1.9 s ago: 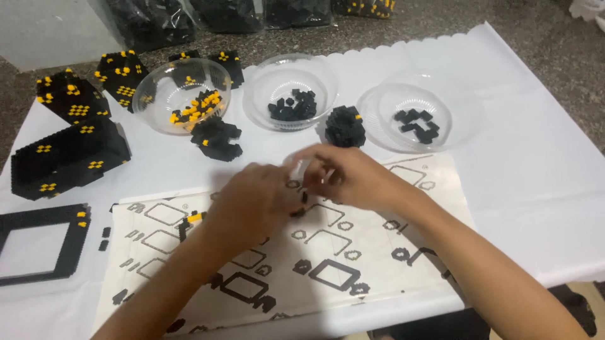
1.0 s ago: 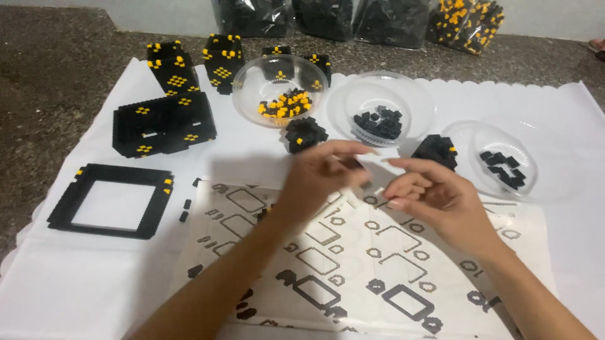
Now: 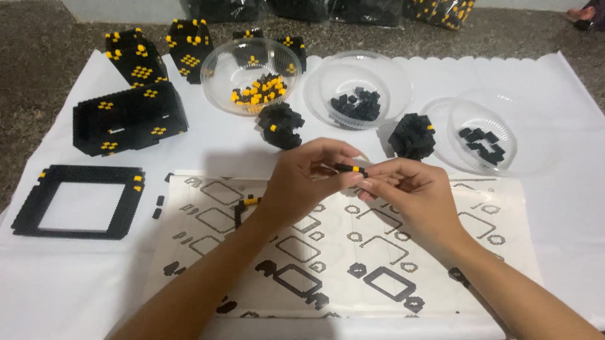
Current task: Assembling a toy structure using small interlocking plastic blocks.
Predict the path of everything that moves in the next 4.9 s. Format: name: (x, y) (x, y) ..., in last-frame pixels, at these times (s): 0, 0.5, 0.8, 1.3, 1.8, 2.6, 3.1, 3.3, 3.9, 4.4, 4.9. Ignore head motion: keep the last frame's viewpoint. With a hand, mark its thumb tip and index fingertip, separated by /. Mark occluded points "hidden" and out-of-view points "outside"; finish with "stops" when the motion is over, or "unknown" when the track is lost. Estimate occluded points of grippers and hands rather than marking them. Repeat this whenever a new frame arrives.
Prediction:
small black and yellow block strip: (352, 170) (341, 166) (356, 179) (365, 169) (218, 67) (171, 62) (182, 72) (186, 73) (192, 74) (214, 78) (344, 154)
tiny yellow block: hidden hidden hidden hidden hidden hidden hidden hidden hidden (293, 105) (364, 162)
left hand: (355, 178)/(356, 155) (342, 169)/(346, 152) (358, 192)/(366, 154) (355, 181)/(360, 155) (223, 87)/(206, 48) (177, 70)/(176, 68) (186, 73)/(180, 71) (189, 74)/(182, 70) (196, 76)/(188, 71) (217, 87)/(218, 68) (349, 166)/(345, 144)
right hand: (362, 186)/(361, 176) (368, 177)/(348, 184) (362, 195)/(349, 196) (363, 190)/(369, 182) (371, 179)/(373, 167) (253, 70)/(250, 70) (243, 83)/(233, 80) (245, 88)/(235, 85) (246, 87)/(242, 85) (290, 110)/(295, 107) (365, 174)/(361, 155)

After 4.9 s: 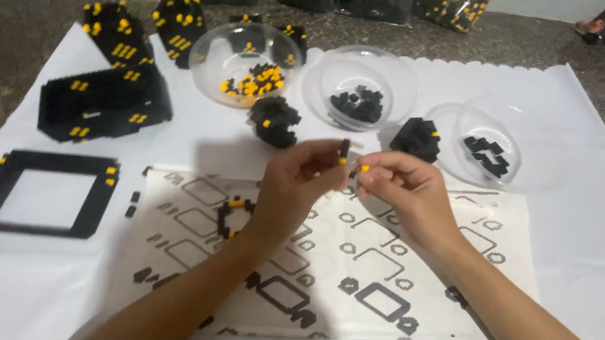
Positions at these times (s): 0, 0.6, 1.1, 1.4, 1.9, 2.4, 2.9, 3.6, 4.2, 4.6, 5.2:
small black and yellow block strip: (344, 158) (338, 156) (338, 152) (298, 112) (305, 122) (317, 129) (332, 144) (343, 158) stops
tiny yellow block: (365, 168) (377, 160) (375, 162) (379, 158) (383, 155) (379, 157) (364, 167) (357, 174) stops
left hand: (349, 173)/(345, 147) (346, 175)/(344, 153) (345, 171)/(344, 154) (301, 127)/(299, 112) (311, 136)/(309, 118) (321, 140)/(320, 129) (336, 157)/(334, 143) (351, 170)/(349, 157) stops
right hand: (364, 181)/(362, 159) (381, 170)/(376, 156) (377, 171)/(375, 158) (382, 167)/(381, 153) (388, 163)/(383, 149) (387, 164)/(381, 153) (369, 176)/(367, 162) (365, 183)/(362, 164) stops

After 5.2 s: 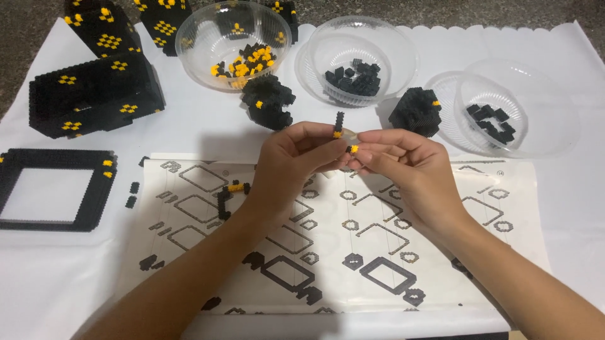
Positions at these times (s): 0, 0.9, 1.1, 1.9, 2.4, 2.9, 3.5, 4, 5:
small black and yellow block strip: (338, 132) (339, 135) (340, 135) (338, 133) (340, 135) (339, 135) (340, 135) (343, 144) (354, 175)
tiny yellow block: (354, 148) (353, 151) (353, 151) (356, 149) (356, 150) (356, 149) (355, 149) (342, 163) (347, 183)
left hand: (344, 145)/(343, 132) (340, 148)/(341, 134) (347, 156)/(340, 136) (343, 150)/(338, 132) (343, 150)/(341, 133) (345, 151)/(341, 131) (343, 150)/(339, 131) (339, 154)/(354, 135) (323, 171)/(311, 162)
right hand: (362, 157)/(359, 137) (360, 158)/(358, 133) (361, 156)/(358, 133) (365, 156)/(363, 135) (364, 155)/(363, 138) (364, 154)/(364, 136) (362, 153)/(361, 134) (379, 136)/(369, 125) (367, 180)/(362, 171)

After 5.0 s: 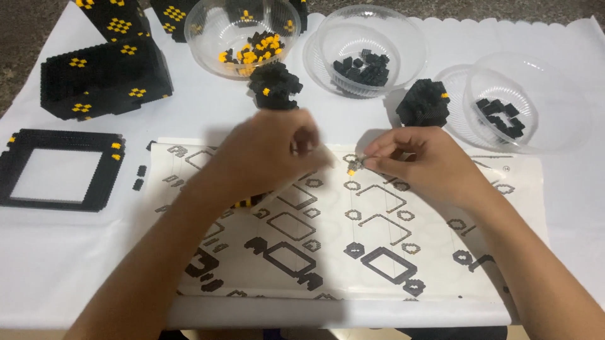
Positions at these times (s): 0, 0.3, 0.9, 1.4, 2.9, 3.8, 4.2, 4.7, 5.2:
small black and yellow block strip: (357, 164) (360, 168) (363, 168) (357, 169) (366, 171) (360, 162) (351, 143) stops
small white plastic hammer: (307, 170) (316, 161) (344, 155) (349, 152) (358, 139) (326, 111) stops
tiny yellow block: (351, 172) (350, 175) (351, 175) (350, 176) (354, 178) (362, 178) (363, 154) stops
left hand: (327, 159)/(315, 150) (311, 173)/(313, 148) (332, 148)/(342, 147) (338, 148)/(349, 144) (343, 139)/(352, 136) (358, 167)/(365, 134) (349, 144)/(348, 119) stops
right hand: (371, 169)/(366, 160) (372, 177)/(364, 165) (371, 176)/(365, 164) (370, 177)/(365, 164) (380, 182)/(371, 160) (367, 160)/(363, 131) (366, 160)/(361, 135) (367, 160)/(363, 133) (367, 161)/(363, 130)

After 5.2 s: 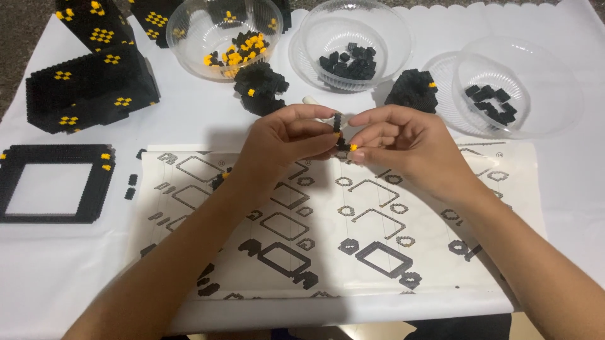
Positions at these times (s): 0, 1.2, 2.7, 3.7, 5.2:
small black and yellow block strip: (339, 135) (279, 80) (139, 32) (143, 34) (321, 120)
tiny yellow block: (354, 147) hidden (163, 31) (166, 33) (336, 133)
left hand: (334, 141)/(336, 117) (292, 73)/(280, 110) (144, 35)/(142, 28) (150, 37)/(148, 25) (329, 138)/(331, 115)
right hand: (355, 157)/(349, 126) (357, 158)/(348, 125) (244, 32)/(229, 45) (236, 50)/(225, 49) (369, 139)/(358, 129)

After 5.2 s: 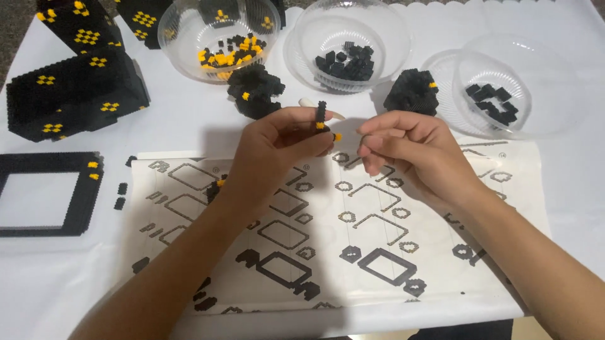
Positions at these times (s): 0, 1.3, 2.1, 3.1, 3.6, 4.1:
small black and yellow block strip: (321, 124) (332, 124) (342, 126) stops
tiny yellow block: (337, 137) (350, 143) (359, 146) stops
left hand: (331, 142)/(332, 118) (338, 141)/(342, 119) (349, 145)/(350, 118) (348, 143)/(348, 119) (347, 144)/(349, 121) (345, 143)/(345, 126)
right hand: (371, 143)/(360, 132) (369, 147)/(381, 118) (369, 152)/(380, 131) (367, 154)/(379, 132) stops

